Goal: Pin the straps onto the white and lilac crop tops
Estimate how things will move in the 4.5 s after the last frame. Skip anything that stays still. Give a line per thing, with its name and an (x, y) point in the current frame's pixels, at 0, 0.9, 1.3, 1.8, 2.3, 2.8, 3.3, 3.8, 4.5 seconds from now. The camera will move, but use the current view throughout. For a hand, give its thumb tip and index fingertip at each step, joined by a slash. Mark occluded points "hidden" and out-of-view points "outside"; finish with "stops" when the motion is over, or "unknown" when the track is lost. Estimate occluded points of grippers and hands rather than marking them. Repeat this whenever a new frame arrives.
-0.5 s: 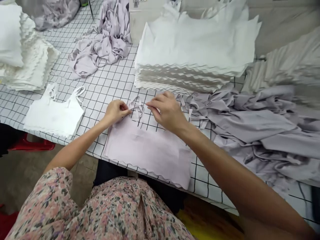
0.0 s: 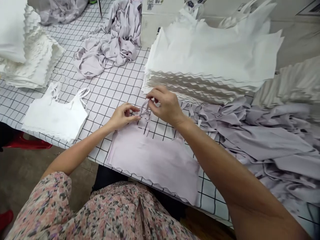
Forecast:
lilac crop top with straps: (154, 160) (154, 162) (155, 160) (155, 164) (154, 167) (153, 162) (153, 165) (155, 165) (156, 164)
left hand: (140, 119)/(137, 113) (143, 124)/(143, 126) (134, 119)/(136, 123) (158, 119)/(161, 128) (155, 114)/(158, 118) (140, 114)/(142, 119) (148, 123)/(148, 130) (153, 131)/(148, 135) (150, 137)/(146, 136)
right hand: (150, 99)/(144, 101) (144, 126)/(142, 127) (169, 125)/(172, 126) (155, 130)/(154, 130) (142, 138)/(149, 141) (147, 116)/(150, 120) (148, 114)/(152, 119) (147, 129)/(145, 122) (151, 133)/(151, 134)

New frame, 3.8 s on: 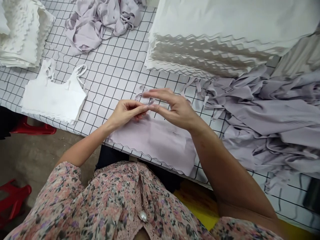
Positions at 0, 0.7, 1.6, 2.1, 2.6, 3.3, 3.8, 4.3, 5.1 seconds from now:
lilac crop top with straps: (154, 141) (155, 140) (158, 143) (157, 143) (157, 142) (158, 140) (155, 135) stops
left hand: (153, 107)/(148, 113) (150, 115)/(146, 115) (148, 125)/(144, 125) (148, 124)/(142, 126) (147, 126)/(140, 126) (137, 125)/(133, 124) (153, 102)/(148, 103) (149, 85)/(154, 83) (134, 88)/(140, 88)
right hand: (147, 106)/(145, 99) (152, 111)/(151, 112) (148, 120)/(146, 124) (149, 120)/(148, 123) (145, 119)/(145, 119) (160, 96)/(151, 95) (135, 149)/(128, 136) stops

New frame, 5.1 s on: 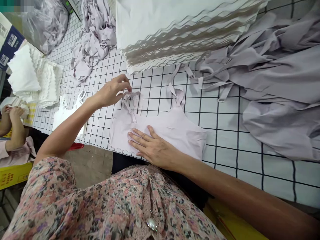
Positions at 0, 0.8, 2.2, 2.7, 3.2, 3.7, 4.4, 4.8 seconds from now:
left hand: (123, 97)/(130, 94) (135, 92)/(129, 93) (170, 99)/(178, 93) (159, 109)/(149, 114) (144, 120)/(143, 122) (175, 117)/(170, 113) (178, 110)/(168, 108) (174, 130)/(171, 125)
right hand: (137, 151)/(128, 142) (140, 154)/(131, 145) (178, 92)/(177, 96) (185, 93)/(181, 96) (191, 93)/(187, 95) (170, 111)/(168, 112) (175, 109)/(175, 111) (183, 119)/(183, 123)

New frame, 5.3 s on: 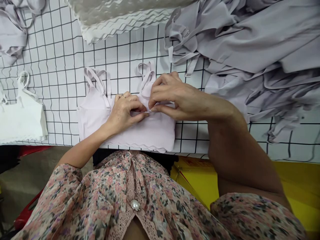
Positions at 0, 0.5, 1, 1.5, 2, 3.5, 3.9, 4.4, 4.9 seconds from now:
left hand: (147, 113)/(143, 114) (148, 113)/(145, 114) (147, 112)/(145, 113) (146, 115)/(147, 118) (146, 118)/(146, 120) (147, 118)/(146, 119) (147, 118)/(145, 120) (147, 117)/(144, 119) (146, 117)/(141, 117)
right hand: (152, 107)/(151, 113) (149, 108)/(148, 113) (150, 105)/(147, 109) (152, 112)/(155, 117) (151, 113)/(153, 119) (152, 112)/(154, 121) (151, 112)/(154, 121) (146, 113)/(147, 117) (145, 64)/(156, 71)

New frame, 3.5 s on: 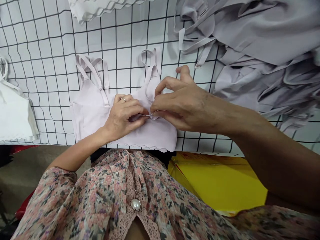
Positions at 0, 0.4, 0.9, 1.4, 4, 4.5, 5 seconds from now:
lilac crop top with straps: (125, 125) (125, 125) (124, 125) (122, 127) (118, 144) stops
left hand: (148, 115)/(146, 116) (148, 115)/(146, 117) (149, 113)/(144, 116) (146, 113)/(141, 113) unknown
right hand: (155, 108)/(155, 118) (153, 109)/(155, 118) (148, 111)/(148, 114) (150, 51)/(161, 60) unknown

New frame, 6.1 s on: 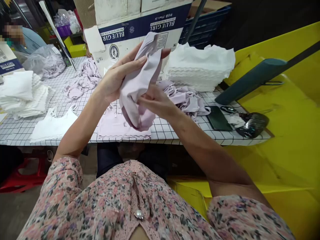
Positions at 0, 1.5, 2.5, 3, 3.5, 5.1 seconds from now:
lilac crop top with straps: (141, 83) (120, 103) (122, 108) (134, 110) (129, 113) (136, 74)
right hand: (129, 104)/(128, 95) (134, 81)/(133, 94) (165, 105)/(168, 105) (163, 103)/(164, 110) (156, 104)/(151, 97) unknown

